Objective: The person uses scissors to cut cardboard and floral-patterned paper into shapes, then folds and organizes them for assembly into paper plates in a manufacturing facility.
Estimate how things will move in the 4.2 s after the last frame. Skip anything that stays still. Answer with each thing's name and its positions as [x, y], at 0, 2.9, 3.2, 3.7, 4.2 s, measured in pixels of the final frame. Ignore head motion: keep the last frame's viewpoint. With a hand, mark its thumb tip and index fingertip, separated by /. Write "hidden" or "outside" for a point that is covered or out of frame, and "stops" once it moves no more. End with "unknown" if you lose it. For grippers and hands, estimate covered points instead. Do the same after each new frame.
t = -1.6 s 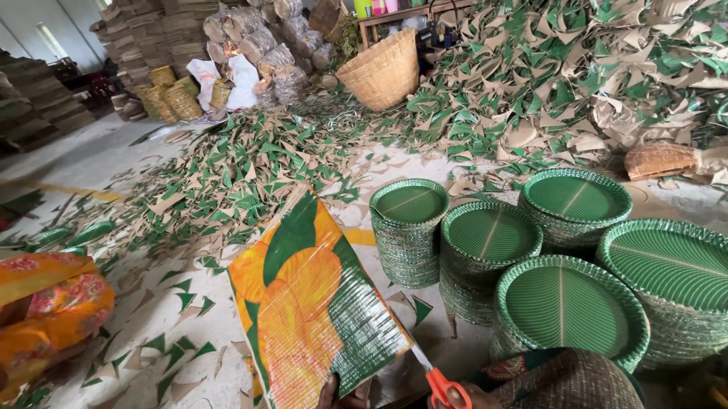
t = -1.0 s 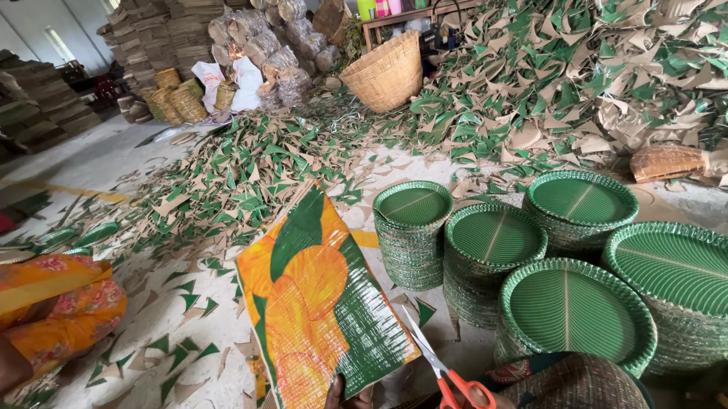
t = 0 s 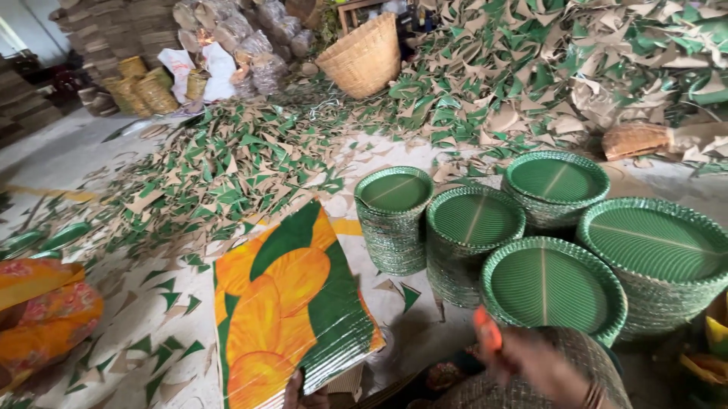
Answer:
orange-handled scissors: [486, 327] [547, 306] stops
floral-printed cardboard sheet with brown back: [290, 309] [342, 326] [337, 290] [391, 251] [383, 304]
left hand: [297, 366]/[310, 352] [387, 399]/[325, 369] [401, 362]/[348, 319] [309, 358]/[314, 328] [225, 272]/[228, 236]
right hand: [497, 326]/[488, 351] [372, 329]/[371, 316] [381, 356]/[372, 335] [410, 310]/[389, 279] [389, 170]/[380, 162]

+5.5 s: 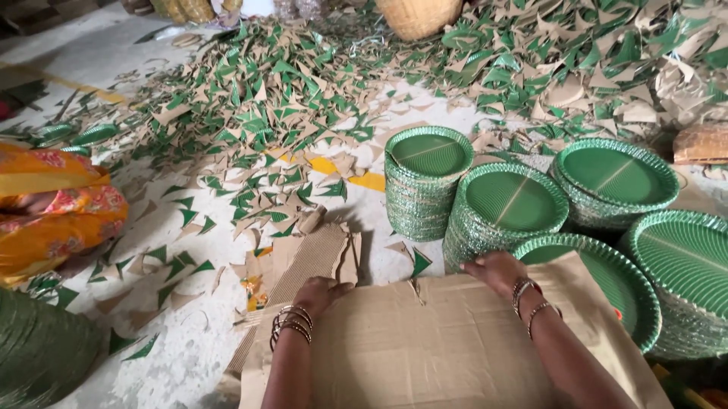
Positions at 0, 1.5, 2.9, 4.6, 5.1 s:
orange-handled scissors: [617, 314] hidden hidden [626, 336] [571, 374]
floral-printed cardboard sheet with brown back: [432, 352] [431, 340] [446, 333] [392, 306] [392, 312]
left hand: [353, 285]/[336, 292] [356, 276]/[339, 283] [382, 266]/[358, 275] [305, 260]/[291, 274] [307, 259]/[292, 276]
right hand: [461, 265]/[482, 275] [494, 253]/[512, 274] [453, 247]/[470, 259] [633, 359]/[649, 369] unknown

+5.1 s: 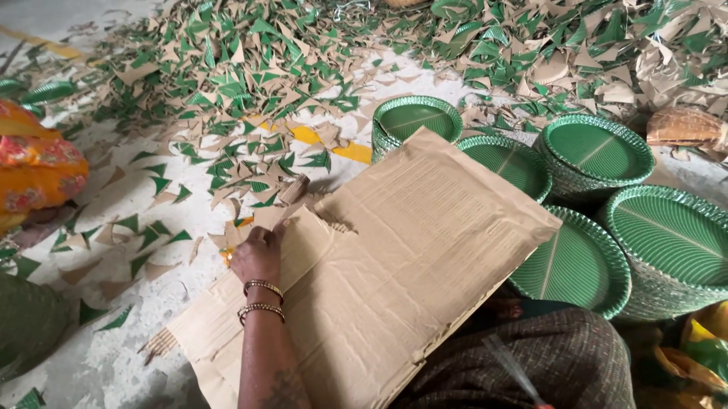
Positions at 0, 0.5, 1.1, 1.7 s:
orange-handled scissors: [531, 335] [469, 376] [469, 366] [457, 346]

